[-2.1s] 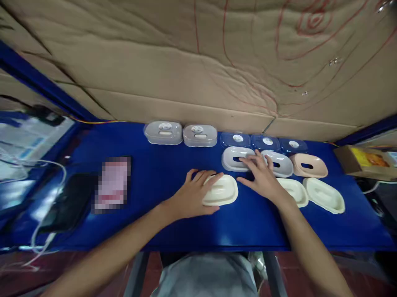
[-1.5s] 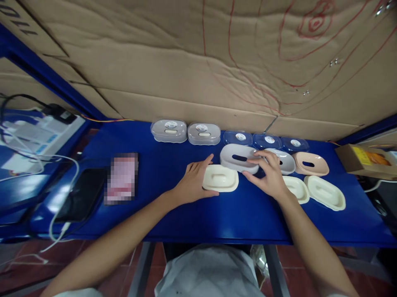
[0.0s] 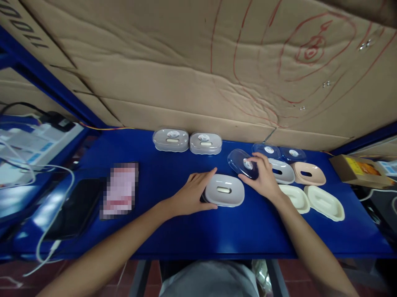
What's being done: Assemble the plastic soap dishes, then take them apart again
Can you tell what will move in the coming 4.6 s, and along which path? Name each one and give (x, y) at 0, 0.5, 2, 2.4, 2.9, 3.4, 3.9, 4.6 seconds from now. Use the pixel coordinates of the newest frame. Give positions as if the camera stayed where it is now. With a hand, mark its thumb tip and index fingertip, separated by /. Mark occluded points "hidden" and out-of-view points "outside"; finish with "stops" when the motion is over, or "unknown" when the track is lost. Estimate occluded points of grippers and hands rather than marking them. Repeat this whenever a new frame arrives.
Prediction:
grey slotted soap dish tray: (225, 191) (221, 189) (220, 188) (223, 189) (234, 184) (238, 147) stops
clear soap dish lid: (243, 163) (223, 186) (220, 186) (224, 187) (234, 181) (238, 145) stops
cream soap dish base: (295, 199) (295, 199) (295, 199) (295, 199) (283, 197) (253, 206) (231, 200) (217, 182)
grey slotted soap dish tray: (280, 172) (280, 172) (280, 172) (280, 172) (280, 172) (280, 172) (274, 170) (248, 185)
left hand: (216, 209)/(218, 168) (215, 207)/(214, 167) (217, 204)/(218, 171) (216, 205)/(219, 173) (226, 194)/(229, 170) (233, 155)/(234, 139) (220, 217)/(230, 189) (214, 196)/(214, 174)
right hand: (240, 174)/(247, 160) (225, 203)/(222, 184) (224, 206)/(218, 182) (293, 212)/(297, 188) (281, 217)/(284, 197) (257, 228)/(253, 207) (271, 179)/(271, 167) (243, 190)/(247, 167)

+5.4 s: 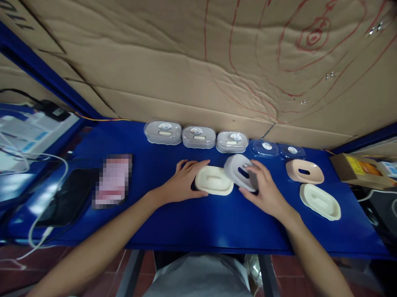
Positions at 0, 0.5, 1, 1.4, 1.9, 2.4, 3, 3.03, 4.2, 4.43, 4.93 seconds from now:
grey slotted soap dish tray: (242, 172) (221, 190) (218, 190) (218, 188) (218, 187) (218, 187) (221, 191) (220, 191) (219, 190) (218, 191) (222, 191)
clear soap dish lid: (264, 148) (264, 148) (264, 148) (264, 148) (257, 162) (220, 186) (222, 190) (221, 190) (220, 189) (219, 189) (222, 189)
left hand: (206, 195)/(209, 161) (211, 210)/(218, 170) (211, 210)/(219, 174) (209, 206)/(217, 173) (209, 206)/(216, 170) (212, 206)/(213, 162) (213, 212)/(218, 168) (213, 212)/(218, 168) stops
right hand: (242, 188)/(245, 169) (223, 206)/(220, 183) (223, 209)/(221, 178) (254, 166)/(262, 150) (252, 171)/(262, 155) (224, 205)/(222, 179) (225, 208)/(221, 182) (225, 208)/(221, 182) (221, 207)/(217, 181) (221, 208)/(217, 181) (226, 208)/(222, 181)

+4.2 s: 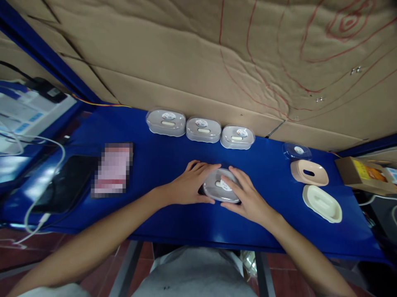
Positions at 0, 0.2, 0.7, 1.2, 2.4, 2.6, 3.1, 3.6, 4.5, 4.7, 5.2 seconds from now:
grey slotted soap dish tray: (221, 186) (221, 187) (224, 187) (270, 150) (269, 144) stops
clear soap dish lid: (223, 185) (222, 185) (225, 185) (272, 148) (270, 142) stops
cream soap dish base: (323, 204) (323, 204) (323, 204) (323, 204) (306, 202) (291, 199) (249, 192) (236, 204) (213, 182) hidden hidden
peach slotted soap dish tray: (310, 172) (310, 172) (310, 172) (310, 172) (310, 172) (310, 172) (298, 167) (258, 164) (232, 178) (224, 183) (224, 183)
left hand: (215, 206)/(221, 165) (215, 207)/(222, 165) (216, 205)/(222, 166) (213, 194)/(222, 169) (211, 191)/(220, 174) (211, 190)/(220, 174) (211, 191)/(222, 177) (219, 213)/(230, 200) (211, 195)/(217, 160) (212, 199)/(219, 162) (214, 202)/(222, 167)
right hand: (223, 203)/(221, 177) (223, 204)/(221, 177) (228, 204)/(225, 177) (272, 164)/(279, 150) (297, 171)/(303, 183) (281, 177)/(279, 183) (291, 168)/(293, 164) (260, 180)/(261, 161) (240, 195)/(243, 170) (233, 199)/(233, 172) (231, 203)/(231, 171)

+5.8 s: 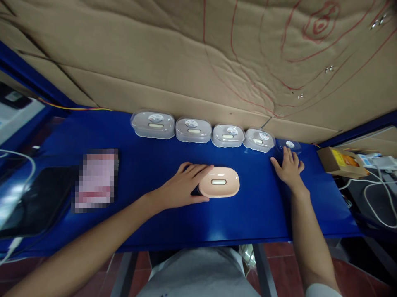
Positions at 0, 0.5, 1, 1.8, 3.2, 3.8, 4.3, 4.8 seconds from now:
clear soap dish lid: (288, 147) (285, 165) (238, 180) (220, 184) stops
left hand: (207, 199)/(214, 168) (208, 200)/(214, 169) (210, 204)/(213, 163) (212, 204)/(216, 166) stops
right hand: (272, 157)/(283, 147) (269, 170)/(281, 153) (237, 198)/(237, 166) (220, 205)/(219, 174) (216, 201)/(215, 175) stops

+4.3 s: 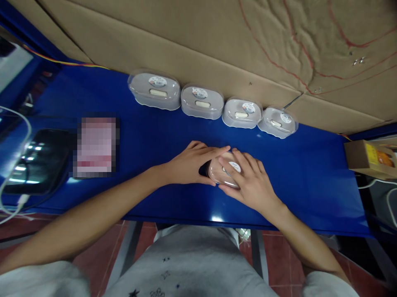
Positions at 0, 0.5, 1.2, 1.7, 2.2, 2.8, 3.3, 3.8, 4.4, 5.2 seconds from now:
peach slotted soap dish tray: (225, 170) (224, 168) (225, 166) (225, 166) (224, 166) (253, 160) (258, 165) (279, 161) (303, 144) (316, 134)
clear soap dish lid: (227, 168) (225, 167) (226, 163) (227, 164) (226, 164) (255, 158) (261, 163) (282, 159) (306, 142) (318, 132)
clear soap dish lid: (155, 88) (155, 88) (155, 88) (155, 88) (155, 88) (155, 88) (155, 88) (152, 90) (150, 90) (170, 123)
grey slotted soap dish tray: (156, 92) (156, 92) (156, 92) (156, 92) (156, 92) (156, 92) (156, 92) (154, 95) (153, 97) (170, 128)
left hand: (218, 186)/(229, 148) (217, 184)/(227, 148) (213, 183)/(224, 144) (214, 181)/(223, 152) (214, 184)/(225, 151) (194, 133)/(195, 111) (179, 122)/(176, 97) (180, 124)/(178, 99) (160, 116)/(161, 95) (175, 142)/(172, 116)
right hand: (220, 184)/(219, 159) (222, 185)/(220, 159) (244, 164)/(235, 148) (243, 162)/(234, 149) (233, 178)/(229, 162) (268, 155)/(265, 158) (253, 163)/(252, 163) (284, 149)/(283, 156) (318, 134)/(311, 140) (298, 135)/(306, 123)

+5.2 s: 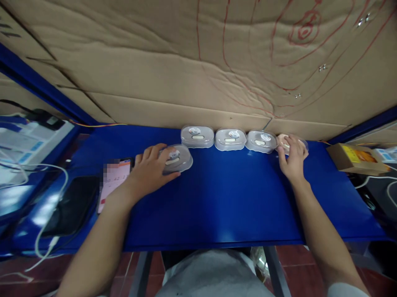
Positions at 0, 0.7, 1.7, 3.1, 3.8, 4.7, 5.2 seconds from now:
clear soap dish lid: (174, 157) (214, 183) (228, 163) (227, 159) stops
grey slotted soap dish tray: (174, 160) (214, 187) (207, 185) (216, 189) (229, 173) (217, 185) (217, 185)
cream soap dish base: hidden hidden (207, 185) (213, 203) (196, 177) (177, 156) (165, 150)
left hand: (179, 171)/(176, 151) (212, 207)/(214, 167) (197, 201)/(208, 164) (208, 211)/(217, 170) (185, 185)/(184, 181) (166, 168)/(162, 165) (162, 161)/(153, 160)
right hand: (280, 149)/(284, 138) (219, 205)/(215, 175) (231, 176)/(232, 161) (223, 209)/(216, 190) (234, 191)/(235, 174) (223, 201)/(218, 180) (223, 200)/(218, 180)

